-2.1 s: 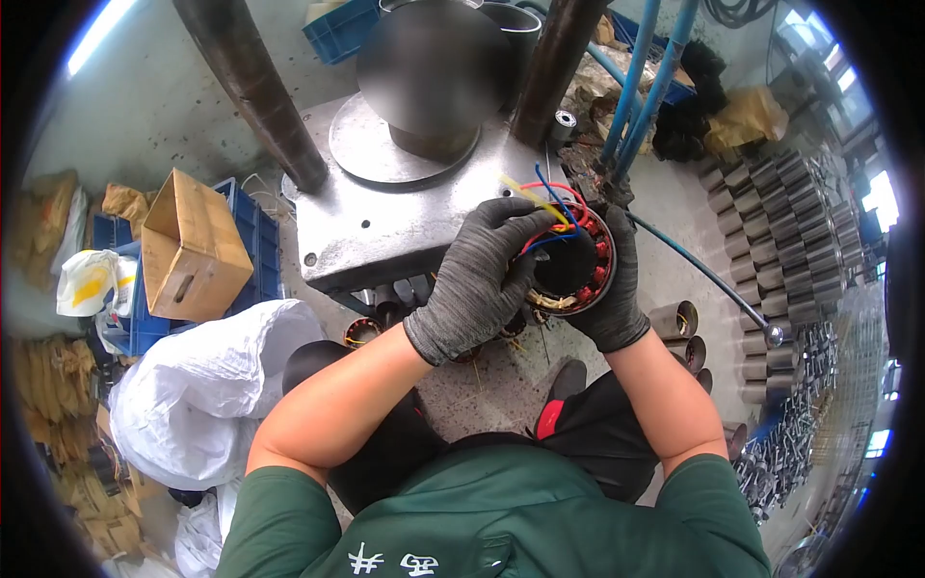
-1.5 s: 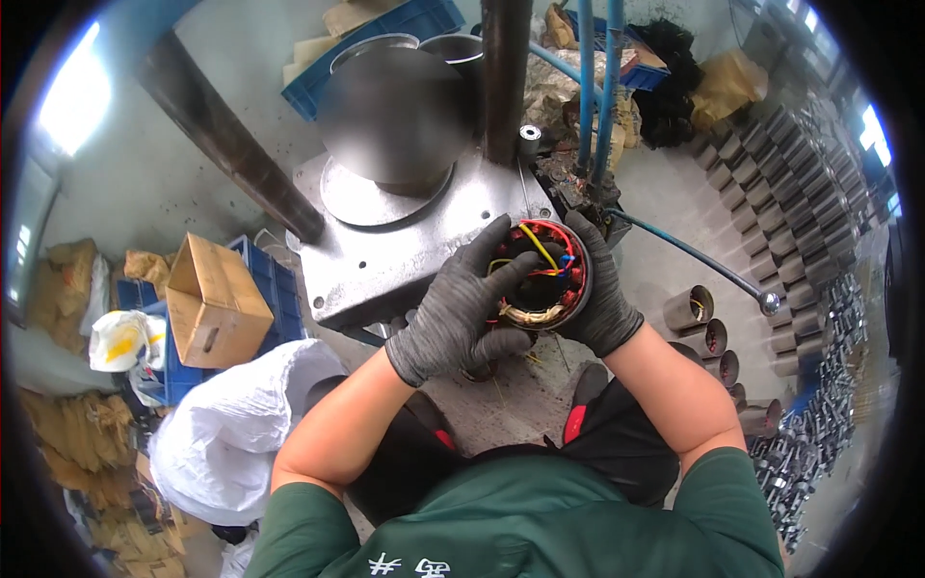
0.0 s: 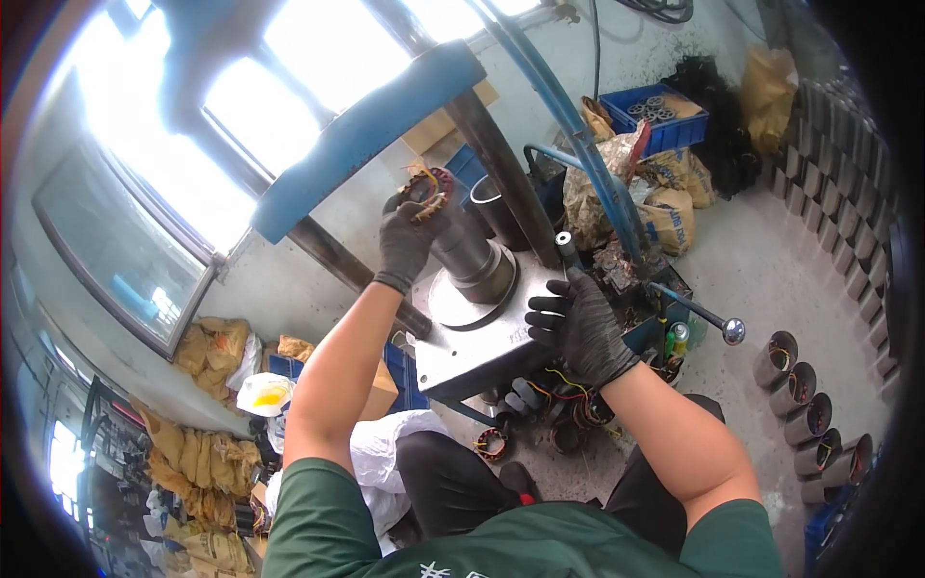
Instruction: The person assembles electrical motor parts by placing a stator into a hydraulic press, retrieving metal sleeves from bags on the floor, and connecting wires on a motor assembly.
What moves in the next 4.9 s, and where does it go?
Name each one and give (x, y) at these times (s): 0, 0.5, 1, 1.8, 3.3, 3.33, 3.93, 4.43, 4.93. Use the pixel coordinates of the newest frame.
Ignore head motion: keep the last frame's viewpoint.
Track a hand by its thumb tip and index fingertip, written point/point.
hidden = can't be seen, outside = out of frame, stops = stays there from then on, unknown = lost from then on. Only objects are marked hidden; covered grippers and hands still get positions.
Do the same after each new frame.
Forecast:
wound stator with coloured wires: (426, 197) (427, 200) (429, 201) (428, 201) (446, 187) (446, 187) (446, 187) hidden hidden
blue press lever with ball knob: (694, 306) (694, 306) (694, 306) (694, 306) (694, 306) (694, 306) (686, 294) (670, 307) (564, 377)
steel sleeve: hidden hidden hidden hidden hidden hidden (415, 538) (407, 542) (458, 545)
left hand: (443, 217)/(433, 201) (441, 218)/(425, 214) (442, 219)/(425, 210) (446, 220)/(425, 211) (446, 443)/(444, 437) (456, 458)/(454, 454) (450, 511)/(454, 514) (403, 548)/(395, 552) (470, 552)/(469, 546)
right hand: (574, 268)/(551, 289) (562, 279)/(542, 295) (554, 289)/(537, 305) (550, 303)/(534, 318) (604, 306)/(592, 291) (616, 305)/(602, 287) (781, 277)/(771, 254) (763, 290)/(762, 251) (631, 322)/(618, 284)

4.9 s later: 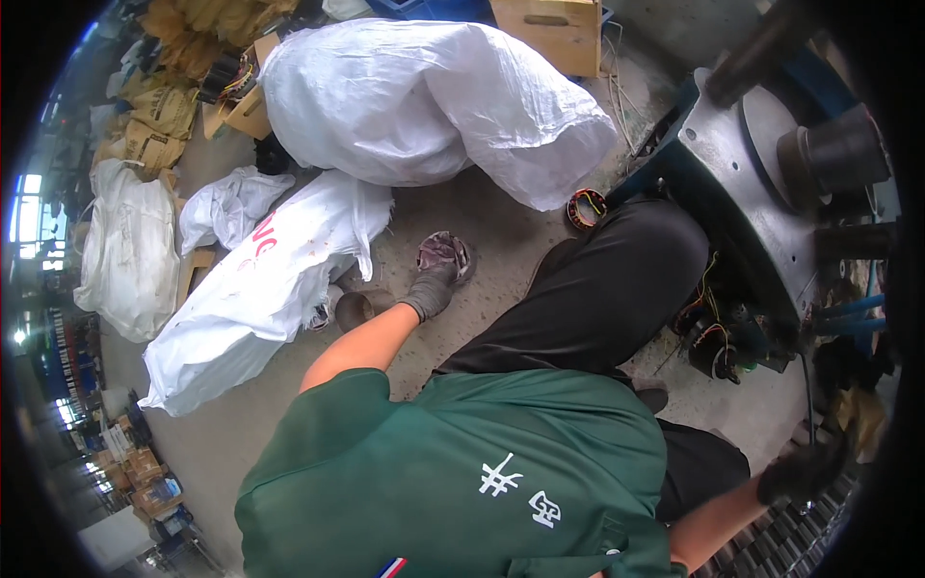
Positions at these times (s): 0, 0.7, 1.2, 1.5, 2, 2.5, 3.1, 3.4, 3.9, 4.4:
steel sleeve: (445, 257) (445, 259) (452, 261) (447, 259) (478, 239) (514, 194) stops
steel sleeve: (361, 309) (361, 309) (361, 309) (361, 309) (361, 309) (361, 309) (364, 307) (410, 262) (457, 213) (457, 213)
steel sleeve: hidden hidden hidden hidden hidden (328, 302) (328, 302) (328, 302) (338, 301) (449, 284)
crumpled wrapping paper: (442, 251) (447, 249) (464, 262) (483, 281) (501, 250) (593, 170) (622, 157) (611, 162) stops
crumpled wrapping paper: hidden hidden hidden hidden hidden hidden hidden (329, 305) (336, 301) (450, 275)
left hand: (451, 278)/(455, 270) (460, 247)/(447, 240) (473, 279)/(470, 257) (469, 271)/(471, 243) (498, 241)/(500, 224) (584, 149)/(585, 132) (379, 294)/(369, 296) (447, 263)/(443, 256) (343, 296)/(331, 304) (463, 290)/(451, 273)
right hand: (827, 441)/(846, 418) (589, 177)/(587, 174) (600, 174)/(598, 173) (599, 169)/(595, 169) (598, 168)/(595, 170) (577, 151)/(574, 132) (616, 123)/(616, 111) (608, 144)/(605, 123) (595, 135)/(601, 125) (591, 135)/(600, 123)

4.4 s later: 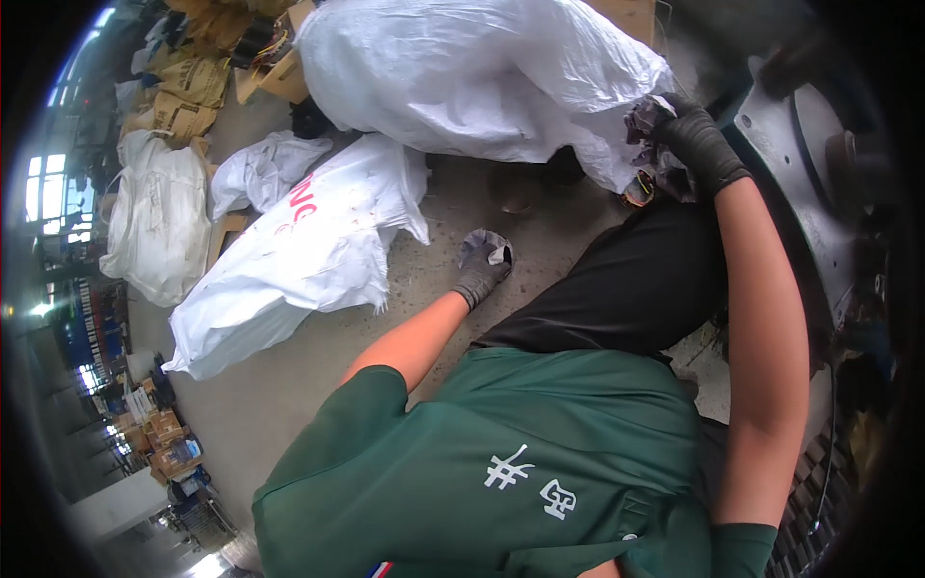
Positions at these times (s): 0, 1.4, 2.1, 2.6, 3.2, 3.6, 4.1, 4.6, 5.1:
white sack with red lettering: (303, 253) (303, 253) (303, 253) (297, 250) (297, 247) (289, 257) (274, 257) (303, 243) (299, 256)
steel sleeve: (487, 257) (546, 237) (552, 198) (553, 204) (553, 211) stops
steel sleeve: hidden hidden hidden hidden hidden hidden (362, 185) (362, 198) (468, 240)
steel sleeve: hidden hidden hidden hidden hidden hidden (327, 199) (321, 204) (409, 236)
crumpled wrapping paper: (655, 144) (651, 151) (667, 135) (647, 127) (651, 130) (643, 125) (634, 126) (650, 132) (652, 139)
crumpled wrapping paper: (487, 249) (547, 231) (636, 93) (620, 81) (628, 81) (617, 79) (611, 78) (629, 93) (632, 97)
left hand: (500, 264)/(487, 246) (527, 263)/(536, 249) (572, 184)/(562, 156) (301, 184)/(283, 169) (355, 206)/(352, 211) (323, 246)/(321, 246) (308, 174)/(299, 178) (318, 169)/(313, 164) (437, 253)/(441, 252)
right hand: (637, 109)/(645, 98) (638, 130)/(646, 107) (645, 107)/(647, 81) (623, 90)/(638, 60) (628, 99)/(638, 64) (620, 98)/(625, 66) (610, 92)/(618, 56) (634, 98)/(631, 71) (631, 101)/(634, 69)

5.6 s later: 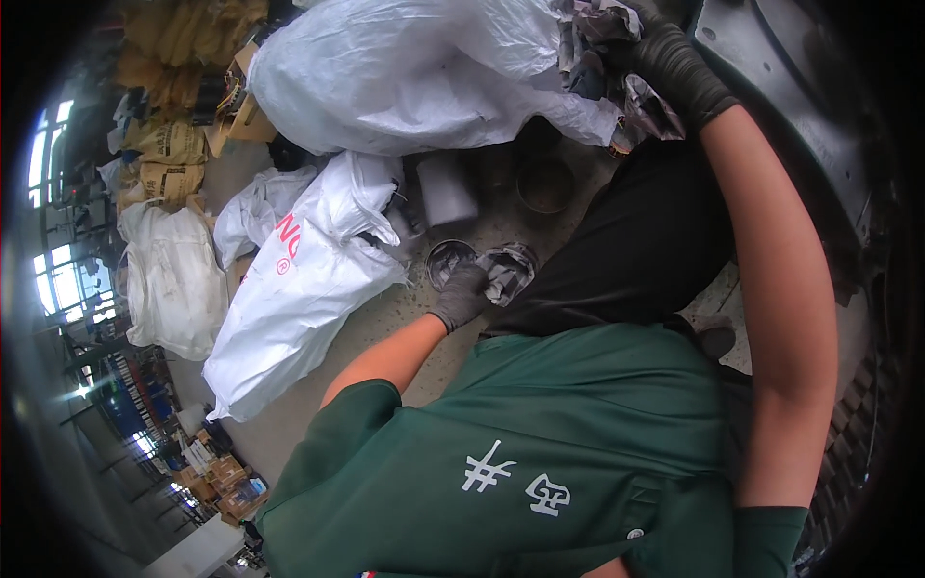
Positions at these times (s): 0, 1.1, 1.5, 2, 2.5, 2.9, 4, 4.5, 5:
steel sleeve: (506, 272) (504, 274) (504, 274) (504, 274) (504, 274) (493, 232) (510, 232) (512, 227) (514, 221)
steel sleeve: (451, 266) (455, 316) (460, 309) (453, 330) (455, 343) hidden hidden (468, 324) (468, 324)
crumpled wrapping paper: (630, 90) (622, 92) (618, 93) (625, 92) (635, 94) (658, 103) (643, 108) (650, 109) (638, 136)
crumpled wrapping paper: (587, 46) (572, 57) (567, 62) (576, 58) (587, 63) (614, 72) (594, 74) (591, 76) (616, 91)
bunch of grey wrapping paper: (474, 270) (463, 305) (471, 290) (456, 308) (476, 278) (494, 245) (466, 249) (498, 155) (595, 181)
left hand: (484, 292)/(481, 286) (436, 303)/(433, 286) (481, 320)/(477, 303) (453, 321)/(440, 303) (485, 292)/(484, 276) (513, 250)/(510, 255) (511, 273)/(505, 240) (461, 127)/(465, 102) (622, 111)/(613, 89)
right hand: (597, 54)/(587, 13) (589, 59)/(574, 29) (585, 63)/(573, 31) (590, 59)/(574, 25) (596, 67)/(584, 25) (617, 75)/(610, 50) (607, 77)/(596, 49) (600, 78)/(588, 42) (605, 61)/(609, 84)

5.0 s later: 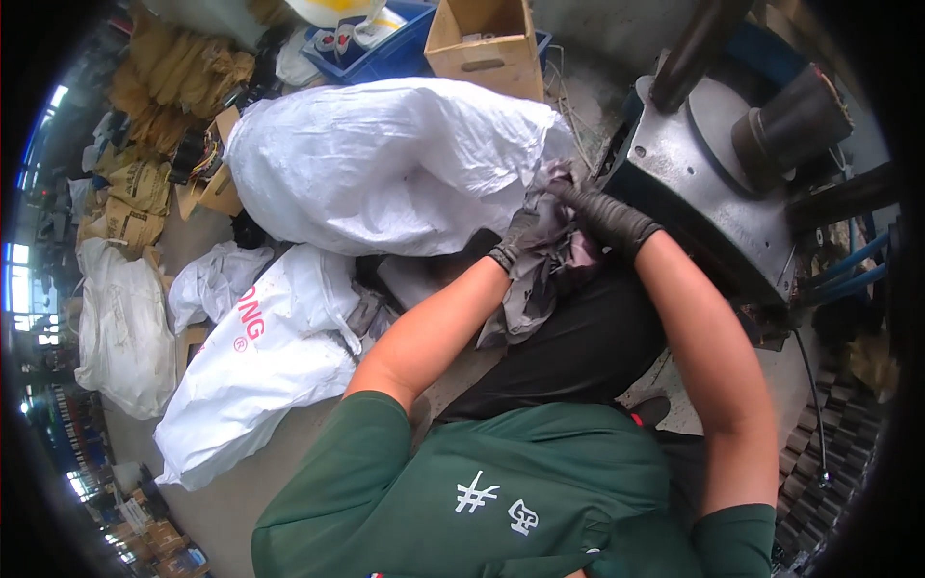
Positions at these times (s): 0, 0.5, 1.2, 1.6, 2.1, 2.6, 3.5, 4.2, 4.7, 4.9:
blue press lever with ball knob: (814, 402) (814, 402) (814, 402) (814, 402) (814, 402) (814, 402) (814, 402) (857, 373) (843, 370) (839, 365)
large plain white woven sack: (390, 166) (390, 166) (400, 161) (376, 132) (363, 166) (401, 152) (685, 298) stops
steel sleeve: (419, 415) (419, 415) (419, 415) (419, 415) hidden hidden hidden hidden (609, 149) (759, 99)
crumpled wrapping paper: (568, 238) (409, 100) (210, 130) (456, 108) (302, 167) (375, 154) (418, 178) stops
crumpled wrapping paper: (549, 202) (364, 84) (285, 114) (483, 137) (429, 150) (382, 163) hidden hidden hidden hidden
bunch of grey wrapping paper: (528, 282) (430, 182) (314, 216) (466, 184) (288, 174) (362, 181) (414, 193) stops
left hand: (554, 218)/(548, 196) (373, 113)/(372, 108) (304, 178)/(299, 169) (452, 122)/(445, 100) (292, 129)/(281, 127) (353, 133)/(349, 139) (510, 289)/(508, 263) (602, 282)/(602, 263) (552, 128)/(539, 120) (659, 35)/(644, 26)
right hand: (541, 182)/(544, 197) (536, 167)/(570, 150) (451, 171)/(462, 154) (527, 101)/(510, 97) (538, 93)/(535, 94) (525, 123)/(516, 108) (834, 444)/(850, 449) unknown

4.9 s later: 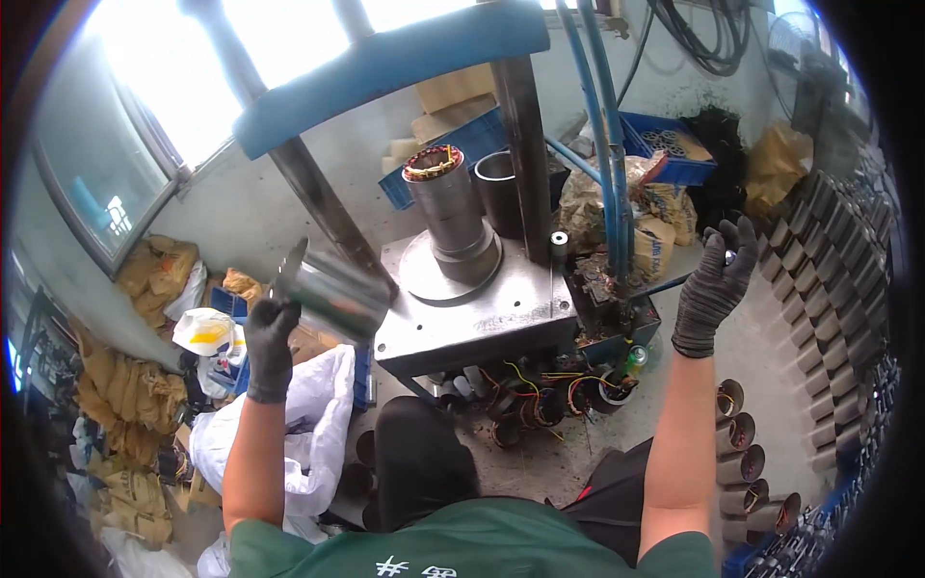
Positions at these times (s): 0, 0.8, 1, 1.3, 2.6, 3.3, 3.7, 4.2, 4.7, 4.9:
blue press lever with ball knob: (668, 285) (675, 289) (674, 289) (676, 290) (653, 352) (653, 352) (657, 352) (658, 283) (662, 337) (660, 355)
steel sleeve: (332, 292) (419, 127) (425, 127) (427, 127) (425, 136) stops
left hand: (291, 307)/(287, 307) (391, 106)/(378, 115) (404, 99)/(389, 108) (410, 104)/(390, 109) (471, 266)/(446, 239) (469, 266)/(450, 241) unknown
right hand: (718, 234)/(739, 215) (712, 224)/(713, 217) (710, 223)/(711, 217) (711, 226)/(710, 217) (676, 432)/(686, 428) (687, 425)/(696, 424) (689, 424)/(697, 422) (716, 209)/(718, 172) (697, 397)/(689, 375) (679, 436)/(678, 428)

